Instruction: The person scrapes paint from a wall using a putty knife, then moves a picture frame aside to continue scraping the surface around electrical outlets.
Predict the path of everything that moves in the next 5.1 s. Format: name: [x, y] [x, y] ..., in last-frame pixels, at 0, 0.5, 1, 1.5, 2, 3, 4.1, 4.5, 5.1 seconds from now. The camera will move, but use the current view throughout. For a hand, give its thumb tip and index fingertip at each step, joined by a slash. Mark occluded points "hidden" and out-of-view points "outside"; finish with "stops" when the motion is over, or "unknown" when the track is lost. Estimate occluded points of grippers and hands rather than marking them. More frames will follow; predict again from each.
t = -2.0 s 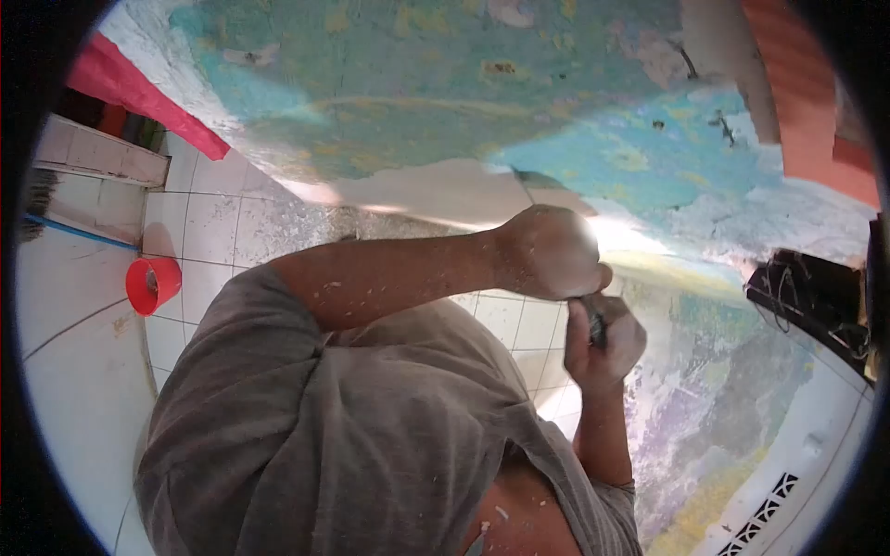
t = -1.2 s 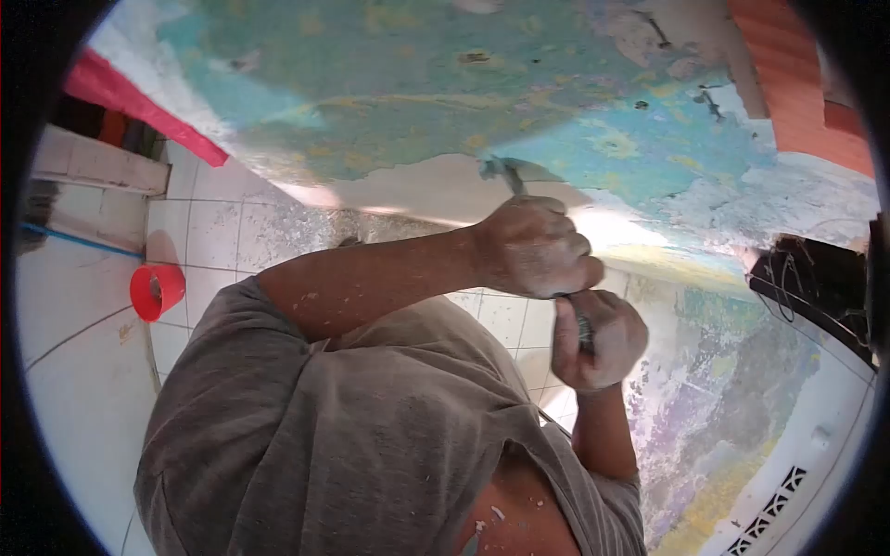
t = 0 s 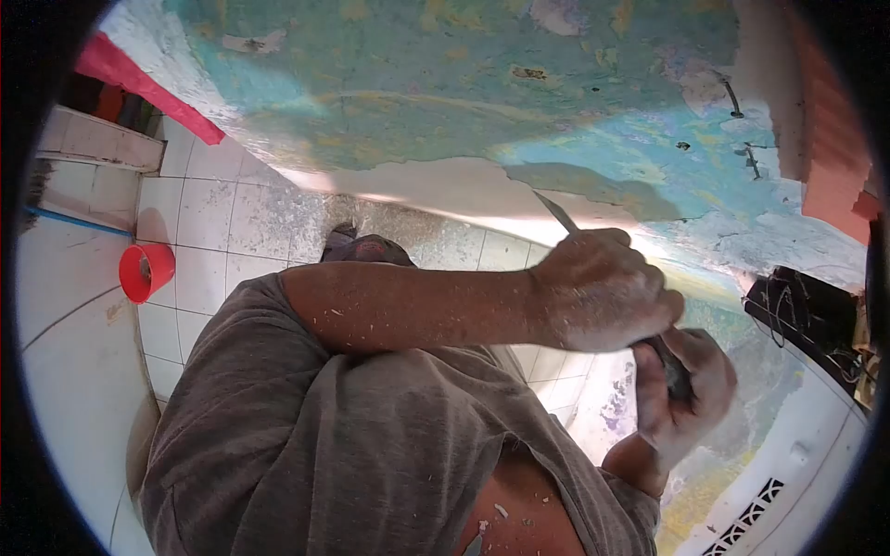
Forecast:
metal putty knife with dark handle: [616, 288] [598, 282] [556, 250] [592, 281] [580, 271] [526, 247] [576, 278] [564, 265] [509, 234]
left hand: [637, 321]/[639, 309] [613, 319]/[619, 306] [577, 275]/[579, 267] [603, 303]/[605, 292] [585, 295]/[588, 281] [549, 274]/[549, 263] [590, 306]/[590, 294] [580, 289]/[588, 278] [539, 258]/[536, 243]
right hand: [635, 347]/[667, 337] [614, 331]/[638, 322] [570, 299]/[592, 293] [601, 326]/[623, 321] [583, 312]/[602, 316] [541, 276]/[554, 273] [578, 320]/[604, 311] [573, 308]/[597, 303] [531, 259]/[541, 250]

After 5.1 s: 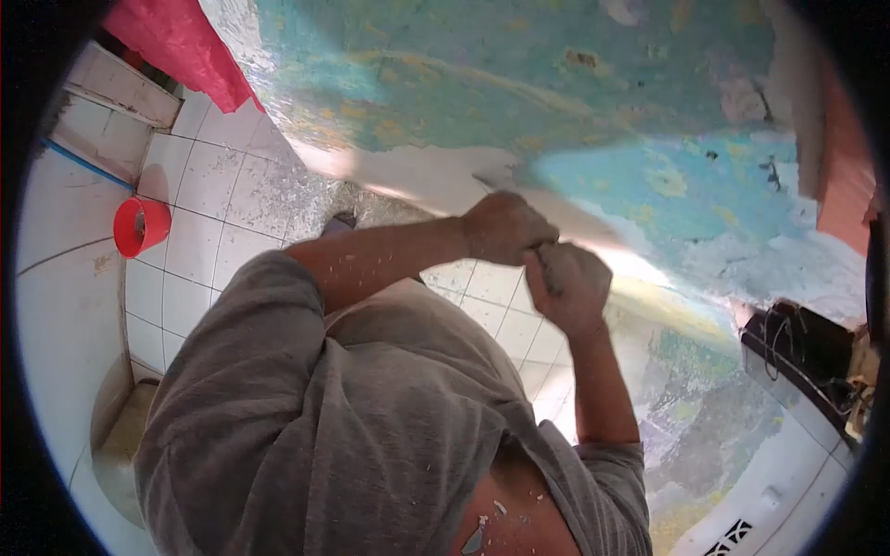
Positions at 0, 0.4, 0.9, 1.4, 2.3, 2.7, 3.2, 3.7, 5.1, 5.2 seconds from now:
metal putty knife with dark handle: [519, 234] [539, 250] [538, 249] [546, 245] [566, 289] [584, 291] [542, 247] [520, 236] [535, 246] [567, 266]
left hand: [544, 263]/[544, 248] [559, 275]/[559, 264] [551, 280]/[552, 264] [564, 267]/[558, 257] [588, 310]/[584, 299] [601, 331]/[606, 316] [569, 279]/[569, 266] [546, 261]/[543, 246] [559, 275]/[558, 265] [591, 309]/[591, 290]
right hand: [540, 260]/[552, 252] [548, 282]/[564, 279] [545, 275]/[563, 271] [548, 273]/[566, 274] [573, 343]/[584, 345] [582, 364]/[612, 371] [551, 272]/[562, 274] [519, 269]/[536, 273] [543, 285]/[554, 287] [556, 353]/[587, 342]

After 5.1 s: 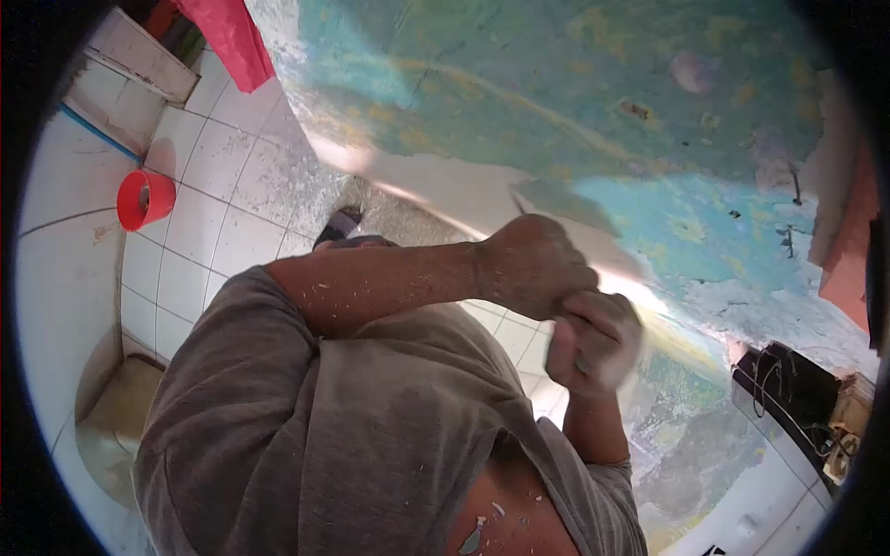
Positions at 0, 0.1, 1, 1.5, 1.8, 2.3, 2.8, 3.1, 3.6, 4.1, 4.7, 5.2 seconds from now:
metal putty knife with dark handle: [552, 274] [583, 299] [556, 269] [549, 269] [544, 261] [565, 290] [543, 259] [554, 275] [551, 271] [556, 290] [564, 288] [527, 244]
left hand: [571, 302]/[570, 292] [600, 340]/[602, 322] [576, 301]/[575, 287] [570, 304]/[574, 287] [562, 290]/[565, 275] [583, 326]/[586, 312] [567, 282]/[564, 275] [564, 314]/[571, 301] [562, 315]/[563, 306] [560, 308]/[571, 301] [573, 318]/[580, 302] [553, 273]/[546, 258]
right hand: [558, 315]/[570, 319] [567, 382]/[597, 376] [550, 304]/[566, 304] [537, 312]/[563, 315] [550, 299]/[563, 300] [560, 378]/[583, 358] [535, 302]/[558, 290] [526, 349]/[553, 331] [509, 353]/[548, 346] [527, 338]/[548, 325] [537, 335]/[569, 326] [511, 286]/[541, 280]

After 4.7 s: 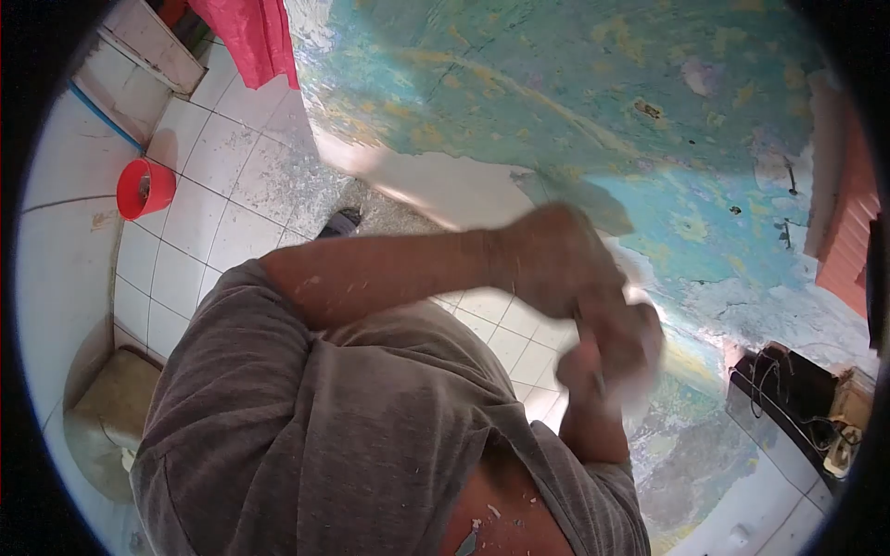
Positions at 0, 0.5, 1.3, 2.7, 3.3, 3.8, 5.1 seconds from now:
metal putty knife with dark handle: [573, 282] [535, 241] [549, 268] [600, 363] [617, 344] [674, 338] [662, 329]
left hand: [579, 314]/[586, 298] [558, 271]/[551, 257] [556, 304]/[562, 282] [585, 382]/[601, 372] [596, 363]/[609, 350] [674, 356]/[677, 348] [668, 356]/[667, 345]
right hand: [548, 325]/[579, 318] [521, 280]/[550, 274] [543, 317]/[563, 315] [598, 395]/[614, 398] [621, 394]/[644, 388] [671, 382]/[695, 378] [662, 375]/[680, 369]

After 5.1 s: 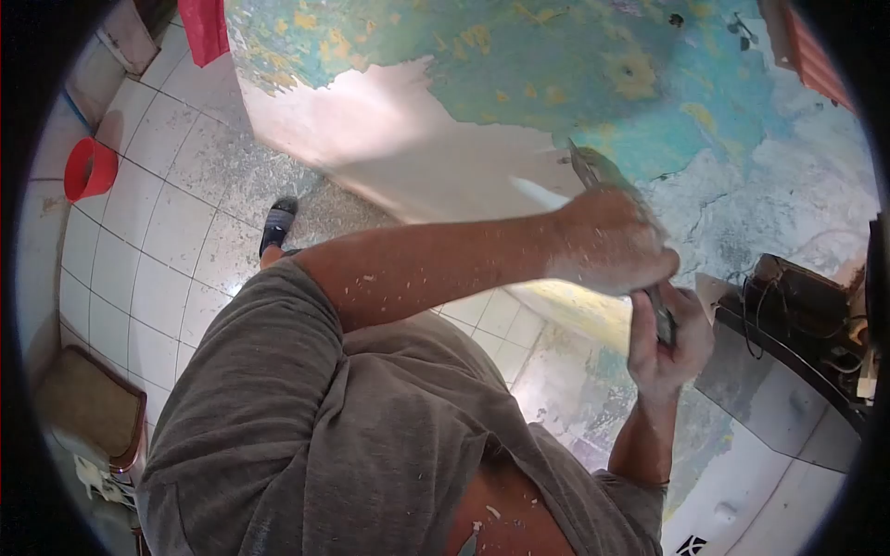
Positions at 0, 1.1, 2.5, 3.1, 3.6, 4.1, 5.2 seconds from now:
metal putty knife with dark handle: [626, 240] [531, 201] [597, 221] [623, 246] [546, 200] [595, 220] [546, 186]
left hand: [638, 283]/[635, 267] [563, 240]/[560, 233] [613, 242]/[611, 233] [621, 268]/[628, 255] [570, 229]/[563, 216] [614, 253]/[609, 243] [564, 205]/[573, 188]
right hand: [636, 298]/[660, 284] [551, 243]/[563, 230] [599, 265]/[624, 254] [621, 291]/[644, 278] [561, 243]/[575, 230] [602, 272]/[633, 266] [556, 205]/[573, 205]

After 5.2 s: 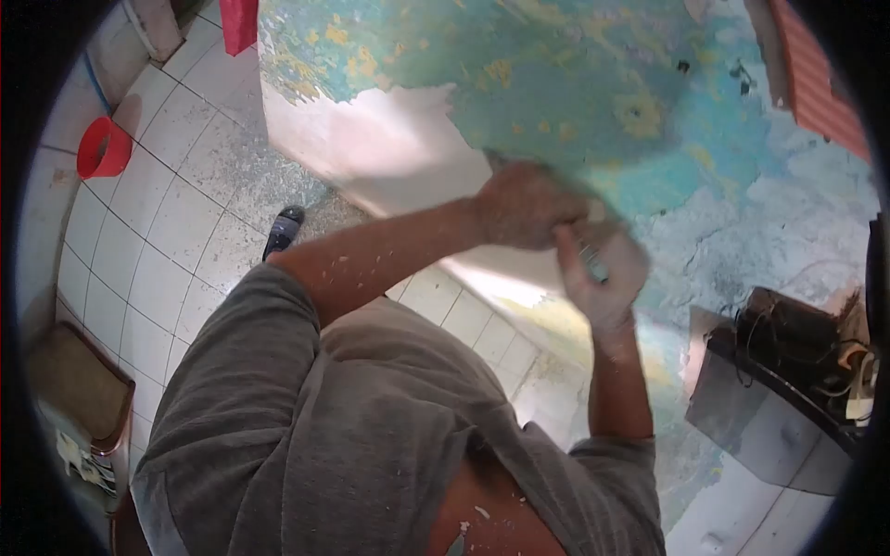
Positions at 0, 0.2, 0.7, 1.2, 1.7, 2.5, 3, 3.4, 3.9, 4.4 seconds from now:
metal putty knife with dark handle: [552, 217] [539, 259] [562, 279] [593, 250] [581, 259] [572, 243] [564, 258] [552, 256] [551, 253] [528, 246]
left hand: [567, 235]/[577, 220] [552, 285]/[552, 268] [565, 329]/[566, 304] [595, 268]/[583, 248] [557, 218]/[578, 245] [561, 203]/[590, 243] [551, 216]/[581, 257] [541, 217]/[562, 248] [547, 218]/[563, 256] [528, 205]/[543, 238]
right hand: [561, 235]/[576, 236] [550, 289]/[572, 281] [588, 325]/[601, 278] [611, 304]/[614, 273] [596, 283]/[584, 257] [585, 265]/[578, 239] [575, 280]/[565, 251] [558, 279]/[549, 252] [551, 267]/[549, 236] [536, 263]/[531, 236]

